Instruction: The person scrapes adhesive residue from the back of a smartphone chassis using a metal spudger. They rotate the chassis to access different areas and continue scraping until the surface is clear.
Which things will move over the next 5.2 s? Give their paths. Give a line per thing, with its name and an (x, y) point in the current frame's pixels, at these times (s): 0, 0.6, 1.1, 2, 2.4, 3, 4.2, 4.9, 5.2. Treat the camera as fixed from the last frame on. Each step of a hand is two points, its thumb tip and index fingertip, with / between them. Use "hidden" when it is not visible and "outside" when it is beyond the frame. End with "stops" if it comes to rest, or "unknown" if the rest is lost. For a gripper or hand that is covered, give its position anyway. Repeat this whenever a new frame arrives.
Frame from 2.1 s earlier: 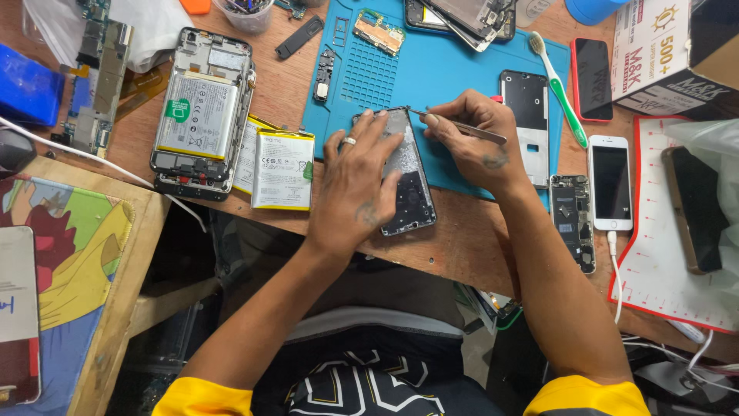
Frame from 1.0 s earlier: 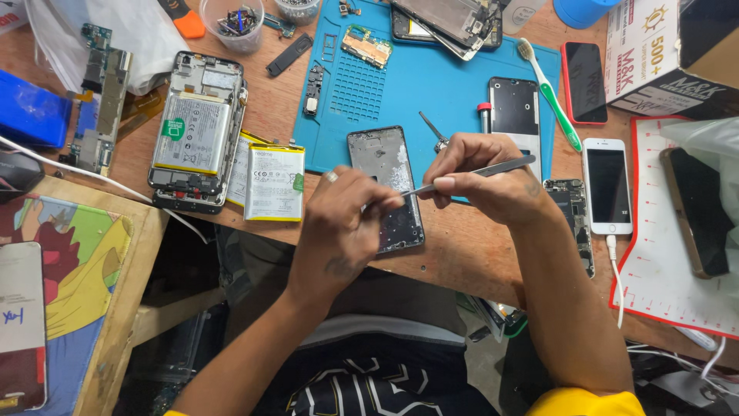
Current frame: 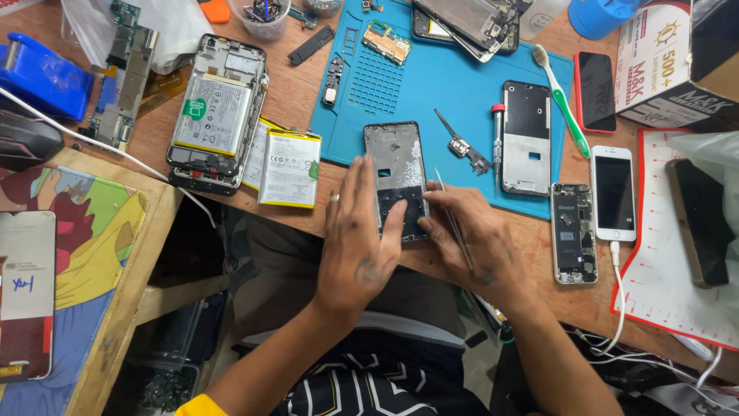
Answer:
black and silver smartphone chassis with adhesive residue: (397, 183) (383, 212) (398, 228) (399, 231) (396, 229) (396, 229) (435, 257) stops
thin metal spudger: (454, 224) (488, 261) (494, 281) (473, 269) (476, 262) (491, 258) (466, 254) (487, 239) (486, 237)
left hand: (401, 200)/(363, 155) (422, 227)/(386, 155) (429, 249)/(406, 178) (432, 251)/(407, 179) (428, 255)/(402, 178) (427, 251)/(401, 178) (438, 246)/(428, 197) stops
right hand: (423, 220)/(428, 195) (473, 248)/(460, 216) (478, 260)/(475, 252) (460, 248)/(464, 244) (461, 242)/(465, 236) (471, 245)/(472, 235) (454, 243)/(461, 230) (467, 237)/(465, 223) (467, 237)/(463, 223)

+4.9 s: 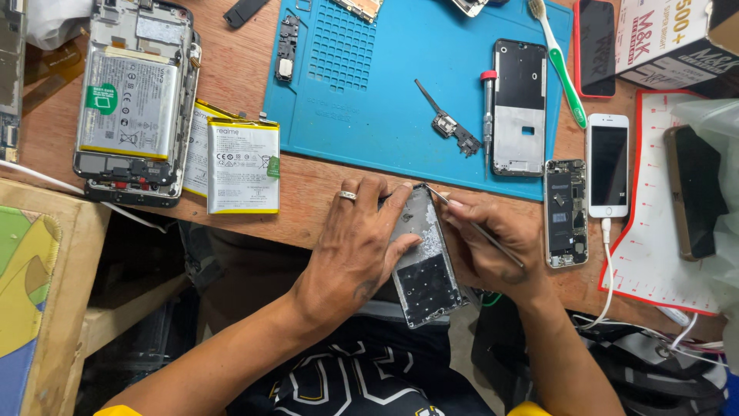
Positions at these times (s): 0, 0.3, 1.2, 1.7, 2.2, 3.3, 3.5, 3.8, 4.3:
black and silver smartphone chassis with adhesive residue: (420, 255) (418, 257) (421, 255) (420, 254) (396, 246) (367, 226) stops
thin metal spudger: (475, 226) (472, 221) (484, 224) (492, 204) (485, 233) (480, 265) (470, 267) (467, 260) (478, 269)
left hand: (417, 241)/(407, 183) (417, 240)/(411, 180) (419, 240)/(408, 181) (418, 237)/(408, 180) (405, 212)/(393, 162) (399, 254)/(409, 176) stops
right hand: (452, 223)/(450, 209) (452, 221)/(447, 206) (461, 211)/(460, 203) (471, 198)/(464, 191) (463, 227)/(461, 213) (457, 247)/(459, 238) (452, 246)/(458, 242) (447, 242)/(452, 235) (458, 251)/(464, 247)

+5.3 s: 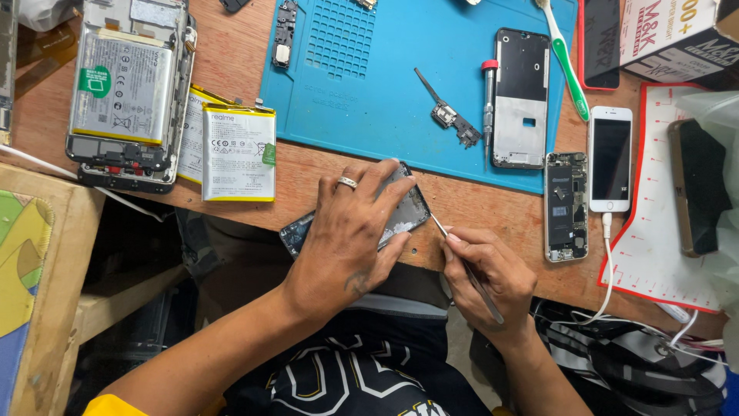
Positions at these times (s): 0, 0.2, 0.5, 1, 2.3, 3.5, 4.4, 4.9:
black and silver smartphone chassis with adhesive residue: (356, 218) (356, 217) (356, 221) (355, 220) (356, 229) (359, 223) (365, 232) (366, 234)
thin metal spudger: (466, 268) (465, 264) (460, 259) (461, 262) (486, 232) (467, 264) (478, 283) (471, 276)
left hand: (403, 236)/(406, 177) (403, 239)/(410, 177) (403, 238)/(404, 171) (403, 238)/(402, 169) (403, 246)/(406, 174) (409, 247)/(412, 178) (411, 251)/(412, 187) (413, 253)/(413, 186)
right hand: (447, 246)/(453, 241) (445, 241)/(448, 235) (442, 238)/(447, 234) (442, 238)/(449, 237) (467, 220)/(461, 212) (449, 240)/(451, 235) (461, 256)/(463, 256) (454, 247)/(460, 250)

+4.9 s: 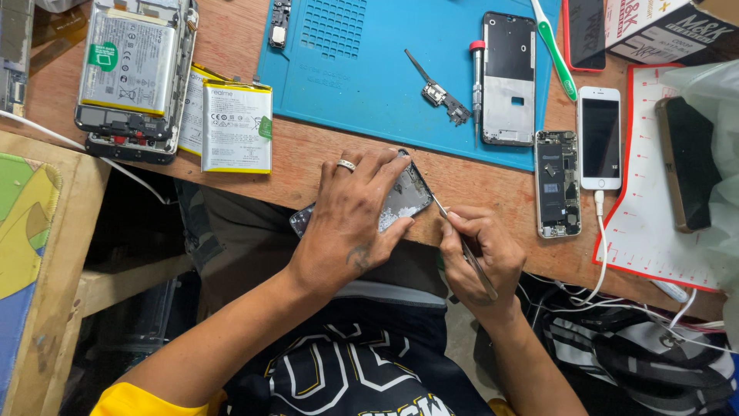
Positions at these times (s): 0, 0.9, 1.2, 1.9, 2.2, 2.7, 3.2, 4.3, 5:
black and silver smartphone chassis with adhesive residue: (361, 203) (360, 204) (359, 205) (361, 206) (358, 207) (367, 208) (371, 219) (365, 219) (363, 216)
thin metal spudger: (464, 246) (458, 231) (459, 232) (450, 210) (474, 216) (465, 231) (462, 231) (450, 228) (450, 210)
right hand: (448, 219)/(453, 221) (444, 208)/(448, 207) (444, 210)/(448, 207) (433, 189)/(437, 185) (453, 189)/(456, 185) (444, 210)/(448, 203) (439, 210)/(447, 205) (432, 201)/(439, 201) (430, 193)/(433, 187)

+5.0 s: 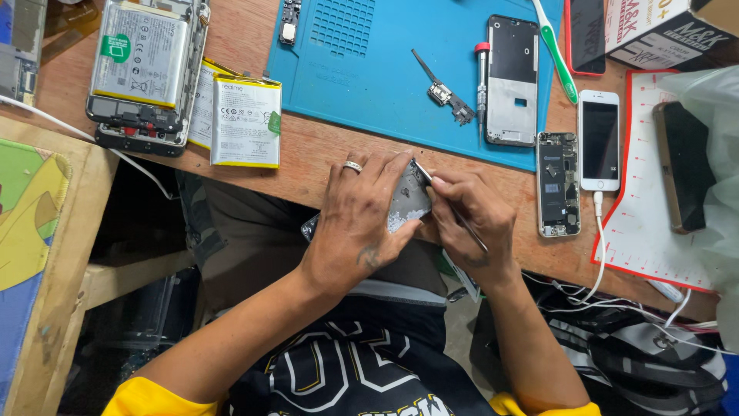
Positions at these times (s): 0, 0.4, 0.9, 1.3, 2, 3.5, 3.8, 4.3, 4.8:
black and silver smartphone chassis with adhesive residue: (368, 210) (368, 211) (371, 211) (374, 220) (380, 221) (385, 201) stops
thin metal spudger: (451, 207) (456, 212) (459, 200) (472, 184) (458, 178) (491, 279) (479, 295) (523, 247) (528, 226)
left hand: (413, 225)/(405, 152) (413, 224)/(404, 151) (414, 226)/(405, 150) (418, 239)/(411, 157) (416, 248)/(417, 155) (425, 285)/(416, 284) (393, 314)/(386, 321) (358, 246)/(342, 248) (340, 214)/(345, 226)
right hand: (432, 190)/(435, 184) (437, 194)/(441, 188) (436, 185)/(438, 178) (451, 171)/(452, 162) (427, 174)/(430, 170) (541, 271)/(477, 293) (553, 299)/(505, 315) (516, 251)/(515, 232) (496, 217)/(489, 211)

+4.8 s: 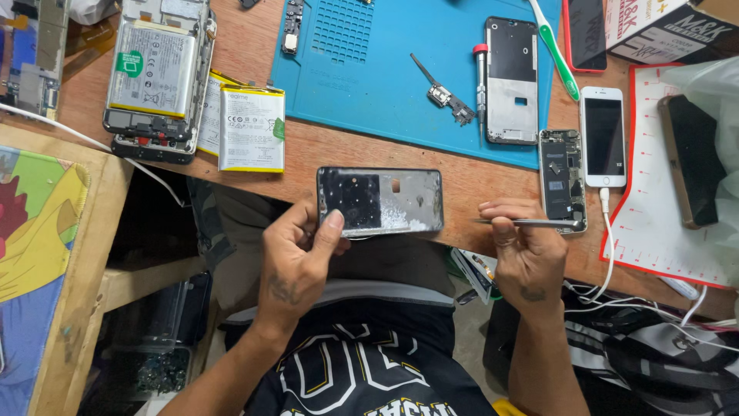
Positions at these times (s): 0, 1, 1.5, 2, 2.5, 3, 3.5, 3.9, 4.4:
black and silver smartphone chassis with adhesive residue: (380, 202) (404, 208) (388, 212) (381, 214) (377, 219) (371, 214) (360, 175) (364, 168) (372, 179)
thin metal spudger: (527, 222) (477, 233) (468, 238) (477, 235) (474, 230) (473, 226) (465, 240) (464, 243) (440, 205)
left hand: (338, 214)/(345, 227) (432, 273)/(415, 164) (416, 244)/(390, 174) (409, 248)/(384, 177) (403, 252)/(379, 184) (390, 240)/(368, 181) (371, 162)/(379, 150) (369, 154)/(363, 136) (376, 163)/(370, 130)
right hand: (494, 214)/(487, 208) (451, 217)/(456, 206) (448, 219)/(452, 204) (455, 218)/(457, 207) (454, 213)/(455, 204) (450, 211)/(452, 200) (439, 224)/(441, 213) (438, 229)/(443, 218) (415, 196)/(419, 170)

